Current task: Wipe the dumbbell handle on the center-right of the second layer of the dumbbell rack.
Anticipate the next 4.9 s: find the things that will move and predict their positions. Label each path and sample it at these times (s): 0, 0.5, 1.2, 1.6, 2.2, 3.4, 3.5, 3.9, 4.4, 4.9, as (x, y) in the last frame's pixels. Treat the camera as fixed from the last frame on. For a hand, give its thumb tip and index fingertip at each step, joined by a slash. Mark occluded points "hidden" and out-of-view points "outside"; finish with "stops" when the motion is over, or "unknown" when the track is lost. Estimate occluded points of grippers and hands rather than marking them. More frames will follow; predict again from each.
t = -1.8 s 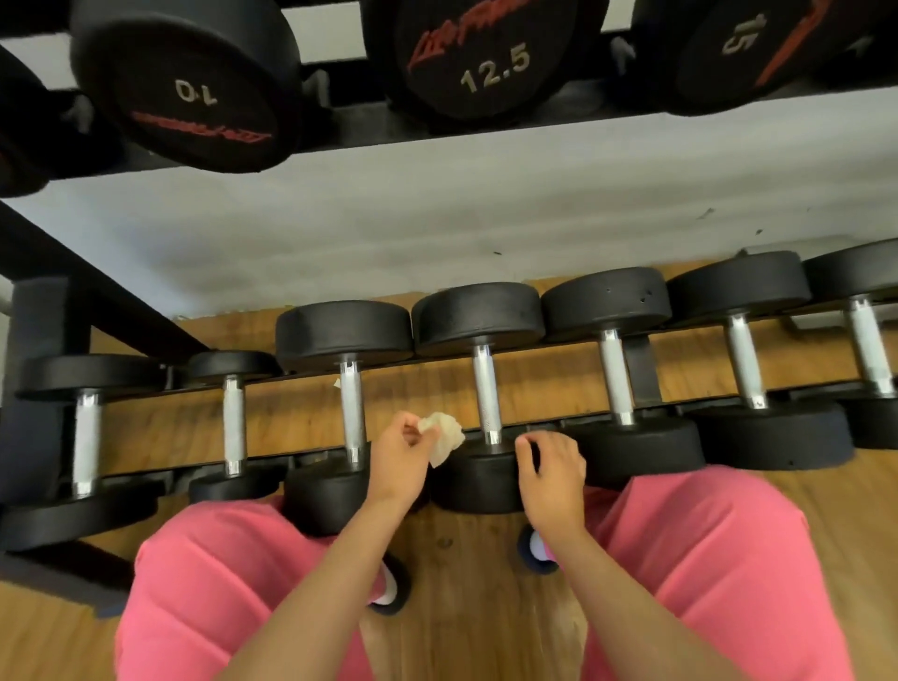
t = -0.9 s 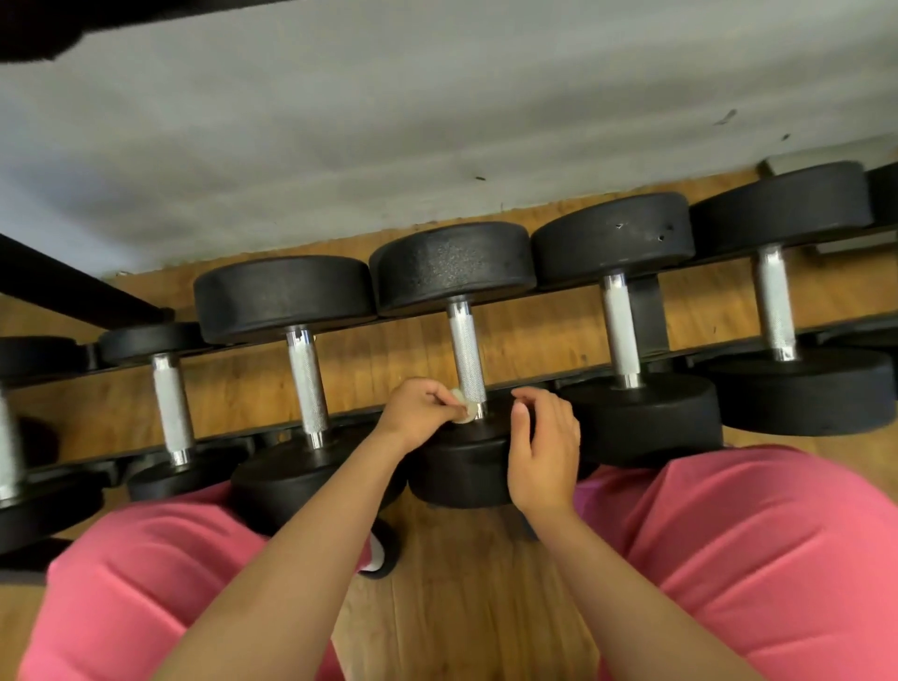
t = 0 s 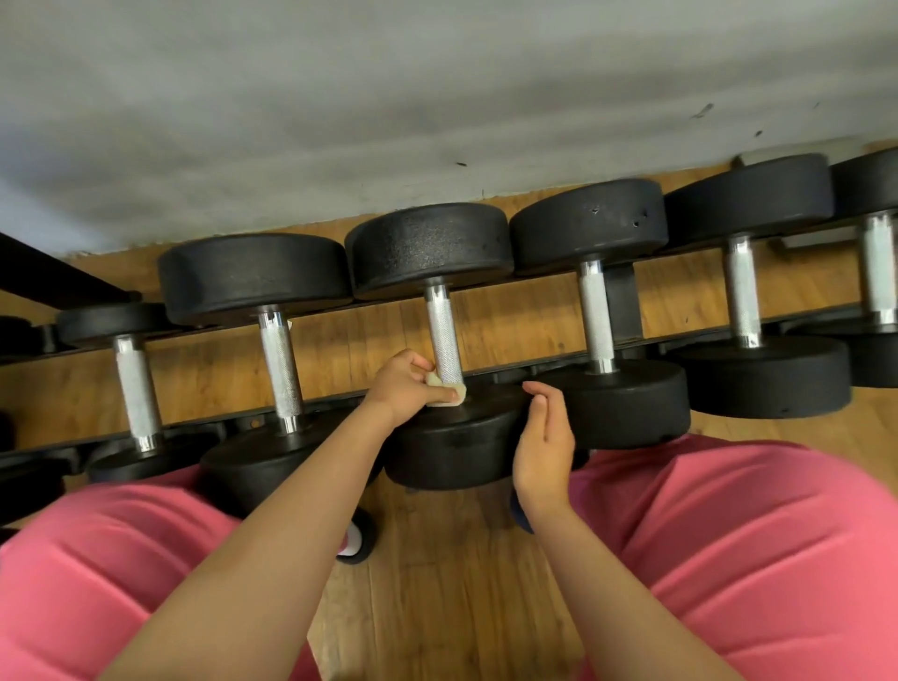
small crumpled white wipe: (448, 390) (442, 389) (446, 391) (436, 389) (434, 358) (423, 336) (431, 331) (440, 324) (420, 315) (434, 300)
left hand: (457, 398)/(433, 373) (453, 401)/(430, 373) (457, 401)/(447, 398) (447, 390)/(440, 390) (457, 366)/(435, 342) (437, 331)/(421, 329) (438, 333)/(427, 321) (444, 316)/(440, 316) (425, 309)/(425, 307) (446, 292)/(416, 297)

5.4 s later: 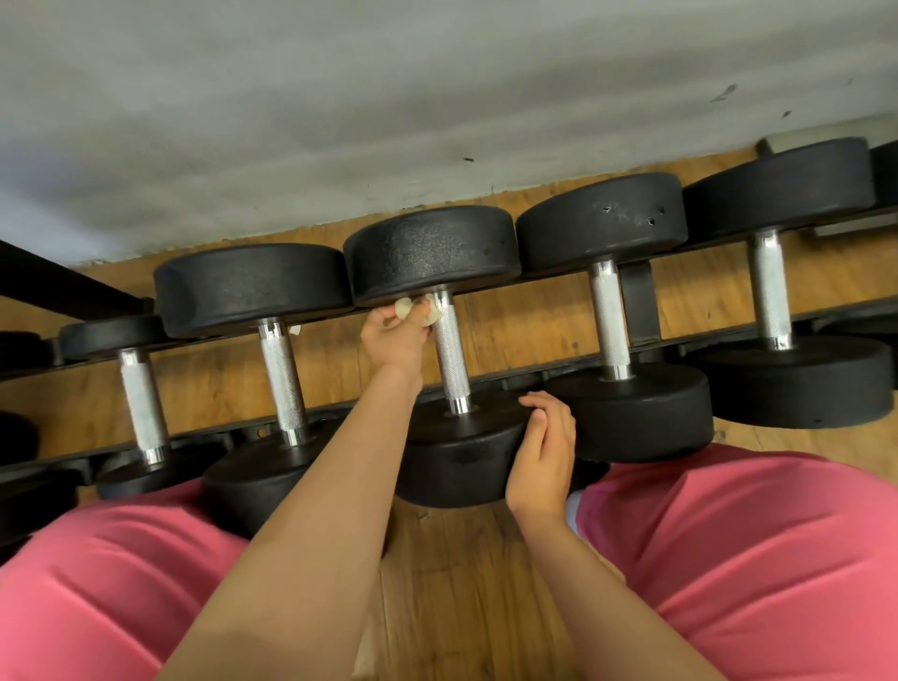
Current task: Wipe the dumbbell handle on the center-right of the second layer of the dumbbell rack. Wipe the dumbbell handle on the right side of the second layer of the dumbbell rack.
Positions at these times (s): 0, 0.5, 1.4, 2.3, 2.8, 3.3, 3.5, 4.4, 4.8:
small crumpled white wipe: (417, 310) (427, 371) (438, 326) (438, 397) (418, 468) (520, 435) (492, 456) (522, 497) (639, 385)
left hand: (426, 300)/(409, 303) (439, 367)/(424, 365) (453, 319)/(428, 315) (460, 404)/(439, 394) (432, 472)/(432, 474) (524, 452)/(534, 430) (487, 470)/(500, 457) (496, 535)/(513, 487) (539, 421)/(541, 398)
right hand: (541, 414)/(517, 401) (541, 412)/(517, 401) (540, 413)/(517, 401) (538, 413)/(516, 403) (536, 410)/(511, 399) (524, 420)/(513, 404) (529, 423)/(513, 404) (511, 488)/(511, 490) (630, 386)/(636, 386)

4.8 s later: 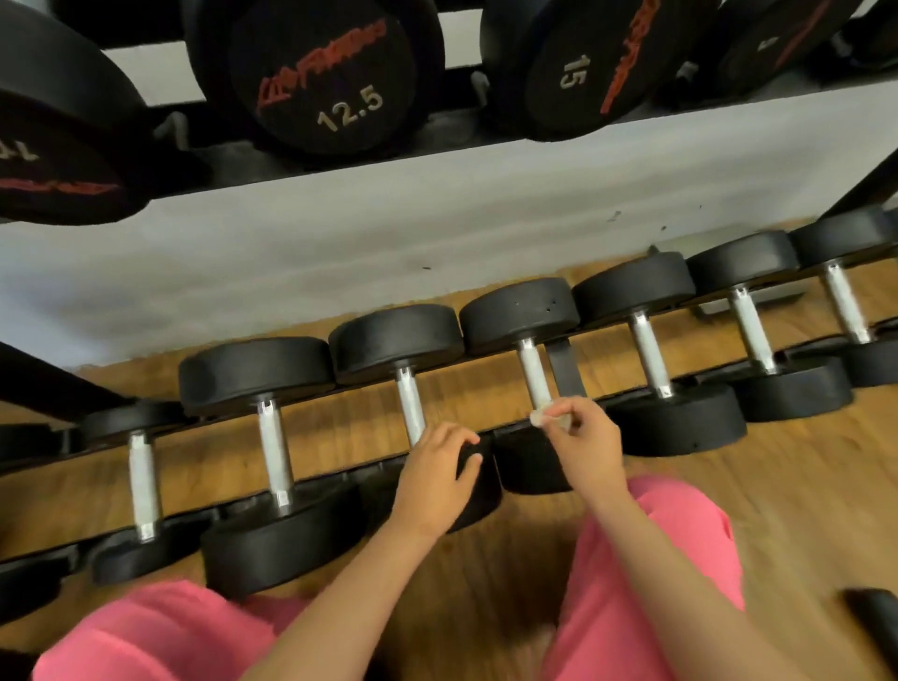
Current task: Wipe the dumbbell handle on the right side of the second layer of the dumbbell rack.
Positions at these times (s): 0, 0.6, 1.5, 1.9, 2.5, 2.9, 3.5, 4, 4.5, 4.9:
small crumpled white wipe: (547, 418) (535, 295) (524, 303) (599, 348) (590, 480) (620, 436) (595, 464) (577, 361) (538, 347) (538, 346)
left hand: (479, 450)/(481, 435) (525, 333)/(500, 280) (516, 333)/(503, 286) (514, 340)/(493, 284) (551, 435)/(548, 422) (563, 439)/(544, 416) (565, 439)/(545, 413) (526, 409)/(525, 415) (529, 416)/(534, 421) (529, 414)/(536, 418)
right hand: (542, 420)/(545, 419) (536, 306)/(531, 299) (528, 311)/(524, 306) (608, 346)/(604, 343) (602, 487)/(602, 486) (632, 439)/(629, 437) (603, 466)/(604, 466) (582, 361)/(580, 353) (529, 346)/(526, 344) (533, 340)/(531, 343)

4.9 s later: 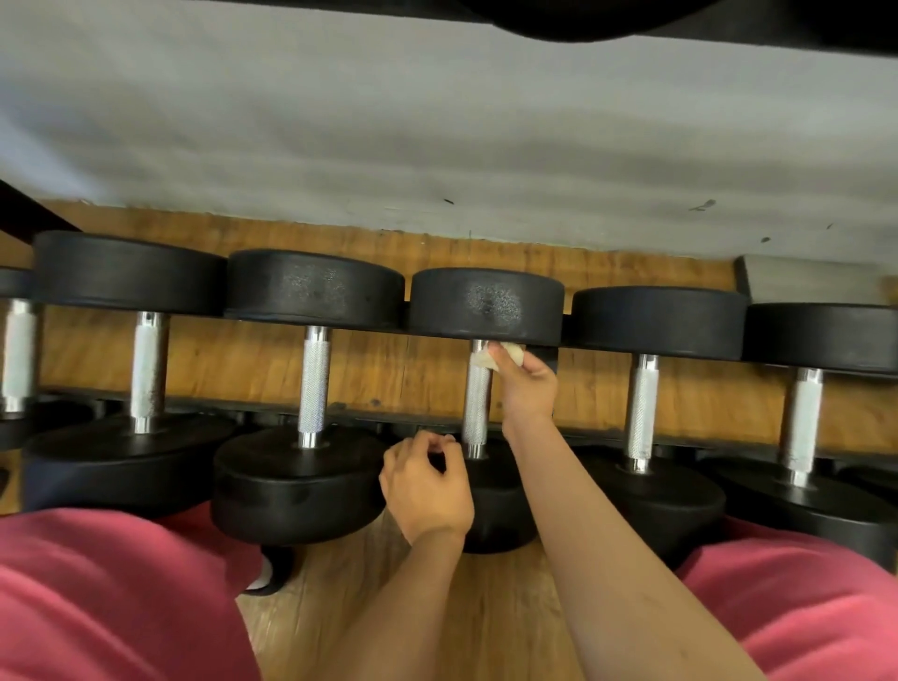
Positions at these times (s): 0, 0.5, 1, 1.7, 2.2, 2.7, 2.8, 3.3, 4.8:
small crumpled white wipe: (497, 355) (498, 357) (479, 364) (483, 352) (488, 350) (482, 357) (490, 358) (482, 363) (488, 384)
right hand: (491, 346)/(491, 348) (487, 346)/(492, 350) (502, 358)/(497, 351) (482, 353)/(483, 348) (490, 350)/(483, 349) (485, 361)/(482, 356) (491, 359)/(487, 357) (484, 368)/(482, 366) (490, 382)/(487, 393)

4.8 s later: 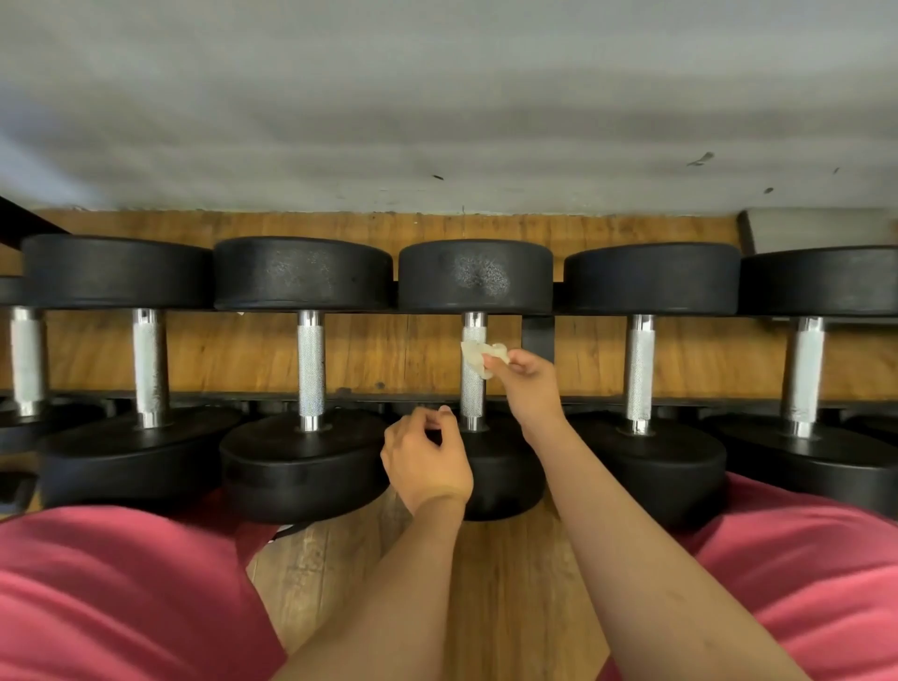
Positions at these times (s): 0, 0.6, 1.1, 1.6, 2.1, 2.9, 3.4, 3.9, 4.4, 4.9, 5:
small crumpled white wipe: (483, 357) (480, 365) (478, 376) (482, 385) (474, 398) (485, 414) (473, 414) (481, 408) (486, 326) (476, 411) (477, 412)
right hand: (485, 355)/(483, 365) (484, 364)/(480, 373) (482, 375)/(477, 381) (483, 383)/(490, 400) (472, 400)/(479, 402) (482, 425)/(494, 427) (464, 422)/(482, 428) (475, 410)/(487, 429) (485, 317)/(476, 323) (477, 416)/(489, 434) (476, 422)/(487, 431)

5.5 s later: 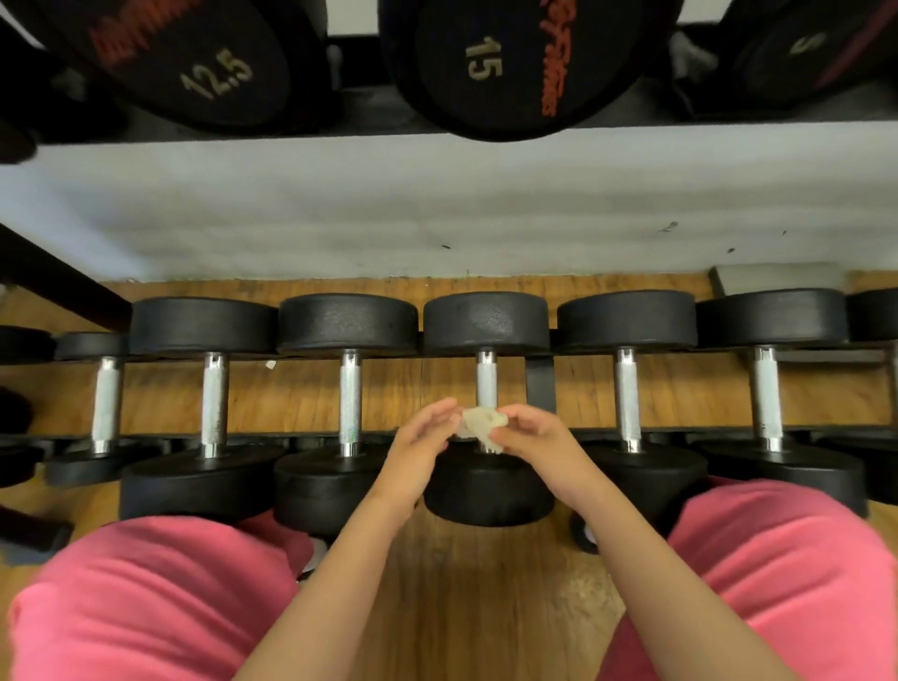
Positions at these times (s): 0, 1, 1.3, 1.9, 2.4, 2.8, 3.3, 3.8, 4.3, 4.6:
small crumpled white wipe: (481, 424) (470, 366) (473, 363) (481, 365) (474, 369) (476, 374) (470, 366) (475, 381) (477, 392) (473, 400)
left hand: (456, 417)/(461, 398) (465, 365)/(474, 364) (481, 363)/(468, 360) (484, 362)/(480, 363) (478, 368)/(479, 370) (479, 376)/(480, 373) (477, 366)/(478, 369) (482, 385)/(482, 378) (485, 393)/(479, 392) (481, 398)/(477, 403)
right hand: (487, 430)/(482, 418) (499, 449)/(493, 456) stops

